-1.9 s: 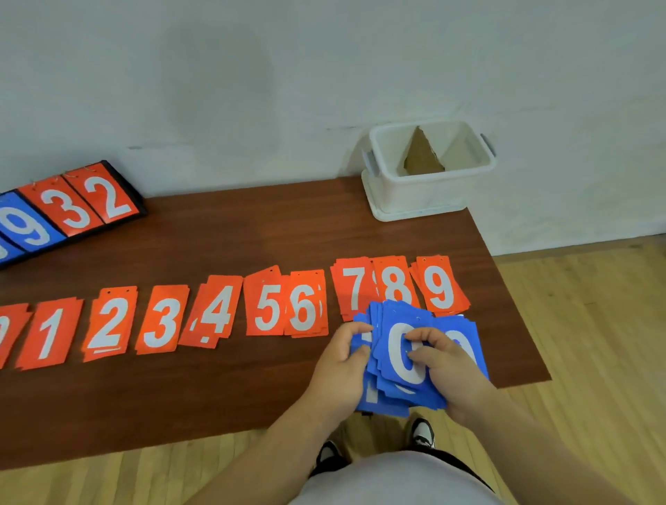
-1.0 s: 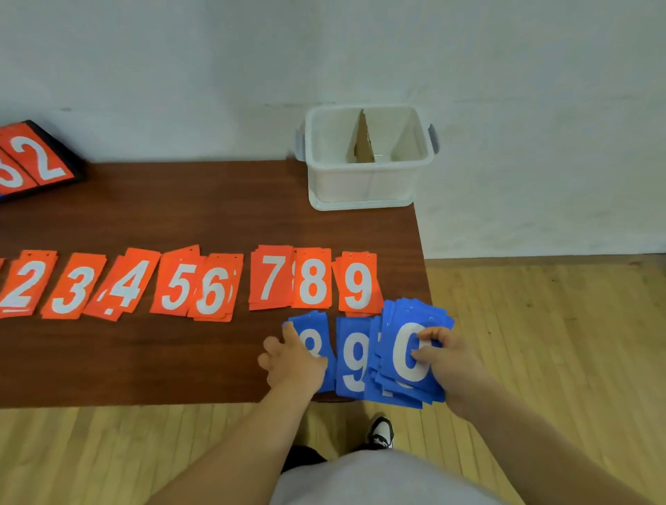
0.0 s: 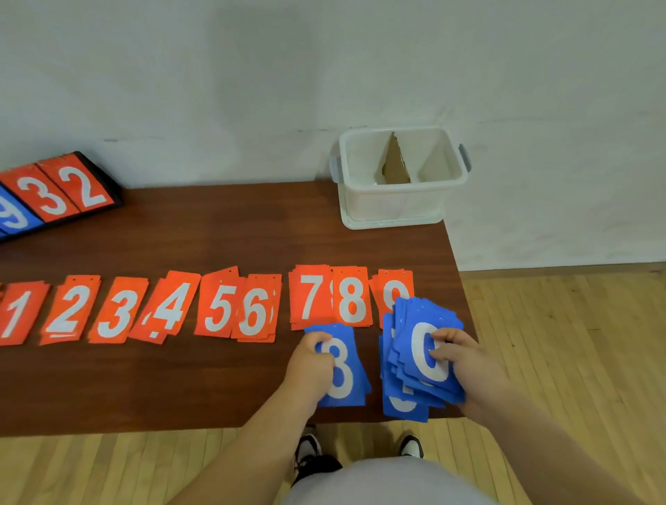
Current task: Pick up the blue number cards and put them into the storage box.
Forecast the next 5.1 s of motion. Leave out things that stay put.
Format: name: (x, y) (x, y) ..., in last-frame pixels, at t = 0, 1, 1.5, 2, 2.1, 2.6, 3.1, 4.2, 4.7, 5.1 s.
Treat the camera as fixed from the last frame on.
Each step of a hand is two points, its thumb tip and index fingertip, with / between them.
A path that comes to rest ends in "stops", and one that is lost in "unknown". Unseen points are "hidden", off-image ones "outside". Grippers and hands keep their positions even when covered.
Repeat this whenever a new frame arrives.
stack of blue number cards with 0 on top: (427, 351) (455, 349) (515, 376) (523, 377) (521, 375) (468, 324) (348, 293) (264, 245) (243, 224) (228, 202)
blue number 9 cards: (403, 387) (403, 387) (416, 372) (424, 381) (427, 384) (408, 343) hidden hidden hidden hidden
left hand: (323, 358)/(330, 334) (399, 326)/(376, 310) (433, 388)/(397, 336) (431, 385)/(410, 344) (425, 379)/(416, 349) (393, 331)/(396, 304) (324, 280)/(295, 232) (231, 221)/(190, 148) (215, 211)/(220, 192) (206, 198)/(214, 185)
right hand: (431, 355)/(428, 341) (458, 354)/(460, 334) (524, 383)/(520, 363) (528, 380)/(527, 363) (527, 378)/(525, 360) (472, 331)/(471, 313) (356, 292)/(349, 271) (295, 239)/(278, 208) (265, 216)/(250, 198) (244, 193)/(239, 181)

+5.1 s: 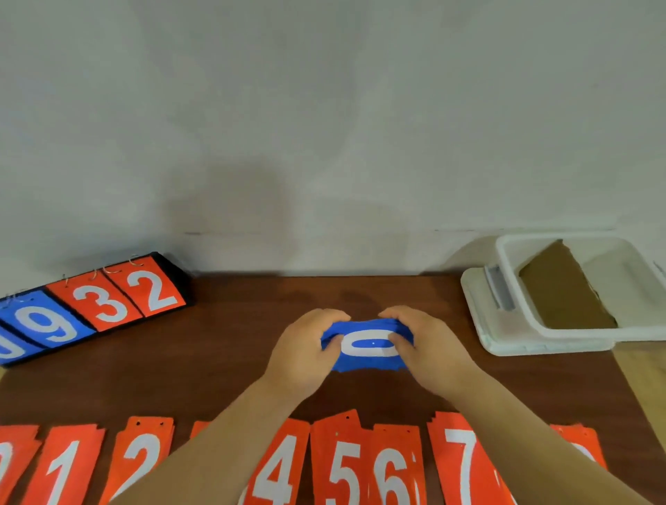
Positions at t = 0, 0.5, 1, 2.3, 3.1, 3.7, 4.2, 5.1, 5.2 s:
stack of blue number cards with 0 on top: (368, 345) (363, 333) (361, 328) (365, 328) (367, 329) (467, 406) (596, 397) (522, 296) (513, 299)
left hand: (337, 337)/(346, 317) (340, 332)/(346, 312) (337, 328)/(343, 312) (342, 337)/(347, 320) (340, 323)/(350, 298) (419, 369)/(449, 351) (548, 347)/(579, 317) (521, 313)/(516, 284) (522, 313)/(516, 283)
right hand: (392, 334)/(381, 313) (382, 326)/(374, 313) (382, 324)/(376, 312) (374, 334)/(375, 312) (376, 324)/(378, 309) (508, 384)/(507, 384) (630, 385)/(627, 376) (543, 294)/(535, 280) (532, 299)/(529, 286)

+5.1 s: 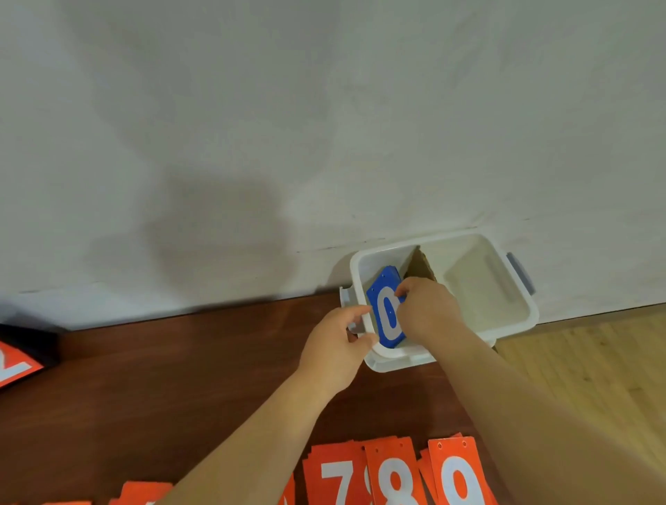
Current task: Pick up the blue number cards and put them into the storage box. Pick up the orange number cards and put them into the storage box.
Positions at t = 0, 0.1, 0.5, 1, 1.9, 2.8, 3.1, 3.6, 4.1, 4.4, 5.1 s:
left hand: (372, 332)/(368, 300) (371, 332)/(368, 300) (374, 332)/(371, 299) (353, 357)/(346, 318) outside outside outside outside outside outside outside
right hand: (404, 305)/(400, 291) (399, 310)/(399, 296) (401, 321)/(404, 312) (406, 342)/(406, 318) outside outside outside outside outside outside outside

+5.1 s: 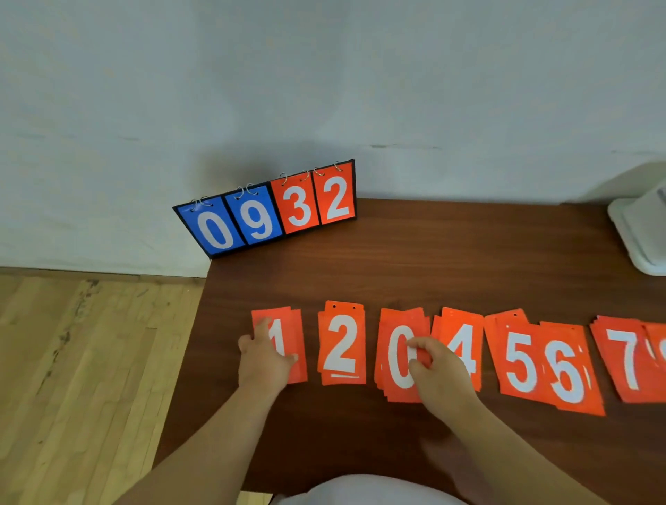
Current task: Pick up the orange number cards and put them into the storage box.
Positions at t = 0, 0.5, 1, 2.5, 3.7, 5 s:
orange number 0 cards: (403, 355) (421, 356) (385, 340) (488, 359) (475, 362) (604, 375)
orange number 1 cards: (280, 345) (287, 364) (338, 361) hidden hidden hidden
left hand: (296, 356)/(267, 319) (292, 366)/(277, 340) (336, 353)/(324, 327) (366, 361)/(328, 313) (435, 332)/(438, 320) (405, 373)/(384, 337)
right hand: (415, 354)/(408, 339) (429, 341)/(423, 337) (391, 330)/(384, 320) (503, 352)/(502, 343) (486, 354)/(484, 343) (622, 364)/(620, 356)

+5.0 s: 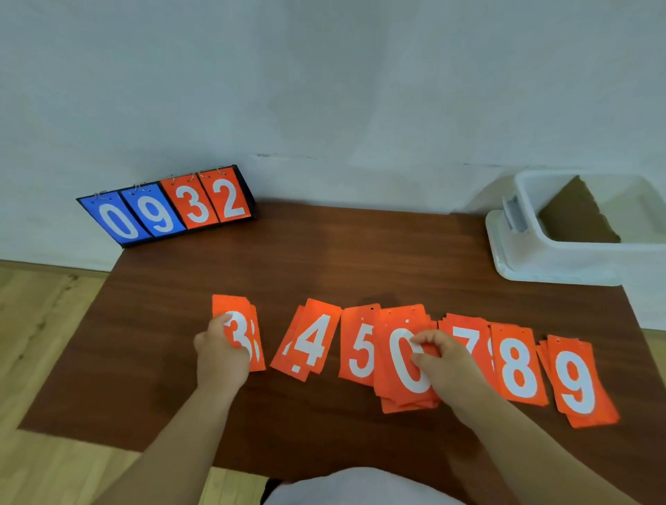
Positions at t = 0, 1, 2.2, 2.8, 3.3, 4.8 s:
orange number 0 cards: (406, 358) (332, 338) (476, 360) (470, 334) (397, 330) (504, 368)
orange number 4 cards: (308, 339) hidden (346, 345) (428, 331) hidden hidden
orange number 5 cards: (360, 345) (360, 345) (360, 345) hidden hidden (355, 361)
left hand: (238, 347)/(227, 316) (304, 311)/(319, 305) (346, 348)/(337, 329) (443, 334)/(424, 298) (368, 306)/(375, 305) (350, 359)/(337, 336)
right hand: (412, 346)/(409, 338) (341, 336)/(340, 326) (481, 355)/(478, 343) (473, 328)/(463, 310) (401, 327)/(398, 315) (509, 359)/(506, 349)

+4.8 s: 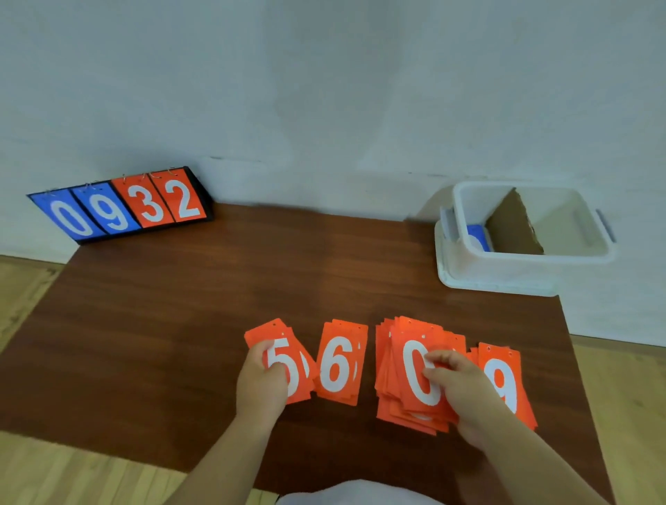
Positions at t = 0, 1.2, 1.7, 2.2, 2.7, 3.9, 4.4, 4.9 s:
orange number 0 cards: (417, 373) (435, 384) (462, 382) (432, 369) (349, 316) (577, 431) (567, 425) (475, 381)
orange number 6 cards: (339, 362) (340, 360) (345, 360) (325, 368) (303, 331) hidden hidden hidden
orange number 7 cards: (394, 354) (394, 354) (394, 354) (394, 354) hidden (404, 357) (394, 368) (393, 377)
left hand: (275, 360)/(267, 337) (348, 363)/(318, 334) (366, 381)/(332, 332) (321, 366)/(315, 343) (307, 324)/(298, 290) (421, 375)/(380, 332) (402, 376)/(380, 348) (382, 374)/(385, 349)
right hand: (423, 364)/(421, 355) (441, 374)/(442, 365) (467, 370)/(467, 363) (435, 357)/(435, 347) (347, 316)/(344, 302) (582, 426)/(584, 416) (570, 412)/(572, 406) (482, 378)/(477, 364)

